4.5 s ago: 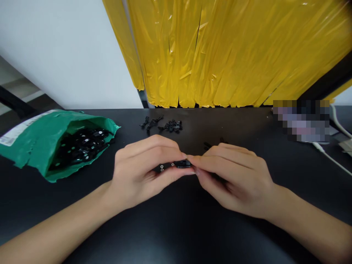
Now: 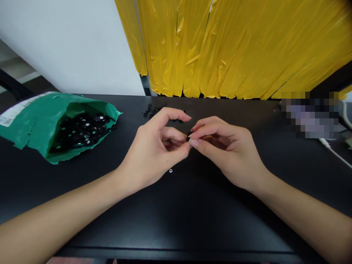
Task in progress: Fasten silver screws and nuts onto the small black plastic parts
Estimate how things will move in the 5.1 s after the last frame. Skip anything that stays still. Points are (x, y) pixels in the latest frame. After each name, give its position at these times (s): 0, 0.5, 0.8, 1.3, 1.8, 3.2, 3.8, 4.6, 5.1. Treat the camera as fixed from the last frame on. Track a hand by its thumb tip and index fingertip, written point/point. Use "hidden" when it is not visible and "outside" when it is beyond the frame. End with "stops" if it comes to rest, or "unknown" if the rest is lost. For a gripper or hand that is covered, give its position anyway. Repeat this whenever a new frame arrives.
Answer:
small black plastic part: (189, 137) (191, 138) (192, 139) (194, 135) (195, 131) (186, 131) (187, 135) (154, 94) (144, 90)
left hand: (192, 144)/(189, 124) (192, 148)/(191, 127) (191, 147)/(192, 128) (192, 144)/(194, 129) (197, 138)/(194, 129) (191, 138)/(190, 130) (190, 141)/(195, 133) (158, 98)/(156, 95) (148, 91)/(150, 84)
right hand: (193, 143)/(191, 141) (190, 142)/(185, 134) (190, 143)/(187, 137) (196, 142)/(191, 134) (197, 139)/(194, 132) (202, 129)/(197, 122) (193, 138)/(193, 142) (202, 120)/(200, 120) (169, 146)/(169, 145)

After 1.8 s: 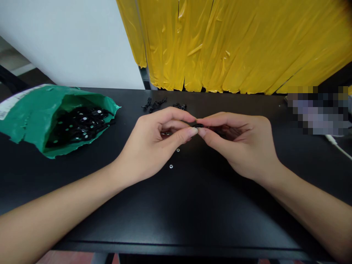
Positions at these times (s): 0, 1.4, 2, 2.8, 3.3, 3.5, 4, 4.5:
small black plastic part: (196, 125) (186, 125) (188, 129) (153, 84) (142, 80) (146, 83) (156, 95) (184, 130)
small silver screw: hidden hidden hidden hidden hidden hidden (185, 127) (202, 116)
left hand: (198, 133)/(195, 123) (192, 132)/(191, 124) (191, 135)/(196, 128) (157, 90)/(155, 86) (146, 80)/(148, 74) (151, 84)/(151, 79) (162, 96)/(164, 90) (178, 133)/(189, 129)
right hand: (198, 133)/(196, 125) (204, 123)/(199, 116) (195, 132)/(194, 137) (203, 114)/(202, 114) (169, 141)/(169, 140) (170, 139)/(168, 143) (190, 129)/(190, 134) (201, 114)/(202, 111)

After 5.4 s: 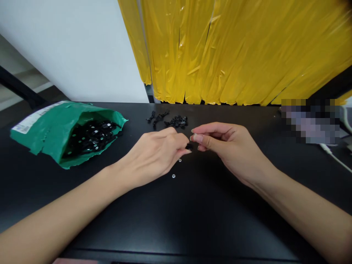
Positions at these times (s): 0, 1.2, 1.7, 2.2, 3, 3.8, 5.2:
left hand: (189, 149)/(184, 151) (189, 151)/(180, 159) (192, 149)/(189, 142) (192, 158)/(189, 151) (192, 159)/(188, 151) (187, 161)/(188, 152) (195, 156)/(174, 169)
right hand: (191, 142)/(193, 133) (194, 148)/(188, 148) (194, 151)/(192, 144) (192, 151)/(191, 144) (189, 154)/(189, 141) (194, 150)/(190, 146) (192, 148)/(194, 149)

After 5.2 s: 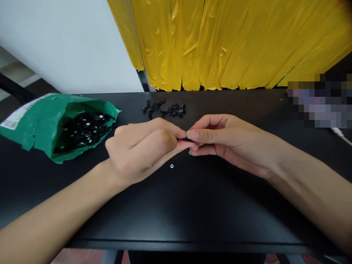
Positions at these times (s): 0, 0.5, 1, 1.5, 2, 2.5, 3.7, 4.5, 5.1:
small black plastic part: (187, 139) (188, 138) (188, 138) (185, 121) (194, 115) (190, 123) (188, 127) (187, 126) (189, 132)
small silver screw: hidden (188, 134) (188, 134) (187, 127) (186, 120) (186, 113) hidden hidden hidden
left hand: (191, 144)/(168, 159) (192, 142)/(149, 165) unknown
right hand: (187, 135)/(190, 137) (186, 133)/(189, 135) (185, 132)/(189, 136) (187, 128)/(186, 119) (192, 113)/(190, 109) (190, 123)/(188, 115) (191, 126)/(189, 121) (184, 138)/(182, 118) (188, 146)/(179, 136)

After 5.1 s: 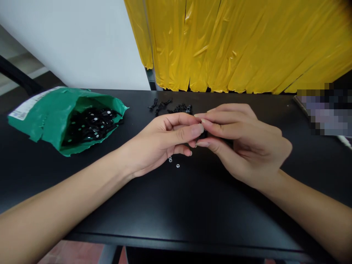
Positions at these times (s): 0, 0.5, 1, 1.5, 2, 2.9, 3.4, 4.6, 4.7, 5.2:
small black plastic part: (203, 132) (205, 127) (207, 127) (208, 127) (210, 126) (211, 130) (211, 130) (209, 123) stops
left hand: (209, 128)/(205, 129) (208, 121)/(207, 129) (205, 123)/(207, 128) (204, 122)/(208, 126) (206, 121)/(207, 130) (218, 123)/(205, 138) (210, 122)/(209, 130) (212, 121)/(206, 133) (212, 118)/(209, 132) (214, 120)/(206, 133)
right hand: (199, 146)/(195, 135) (201, 144)/(201, 126) (204, 146)/(208, 128) (203, 147)/(210, 130) (206, 139)/(205, 149) (205, 143)/(211, 148) (205, 143)/(216, 146) (209, 135)/(203, 126) (210, 136)/(203, 126) (211, 135)/(210, 148)

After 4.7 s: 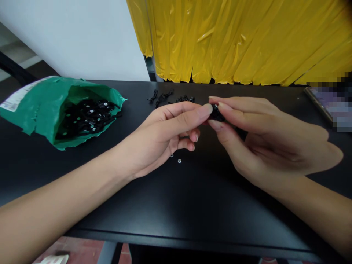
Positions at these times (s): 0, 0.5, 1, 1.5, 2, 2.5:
small black plastic part: (216, 112) (216, 112) (208, 106) (208, 104) stops
left hand: (220, 106)/(216, 124) (223, 108)/(212, 124) (217, 106)/(206, 120) (203, 95)/(207, 115) (206, 107)/(204, 112) (211, 91)/(203, 116)
right hand: (215, 129)/(210, 115) (217, 127)/(216, 141) (222, 117)/(200, 109) (221, 113)/(202, 116) (216, 118)/(201, 118) (216, 118)/(202, 115)

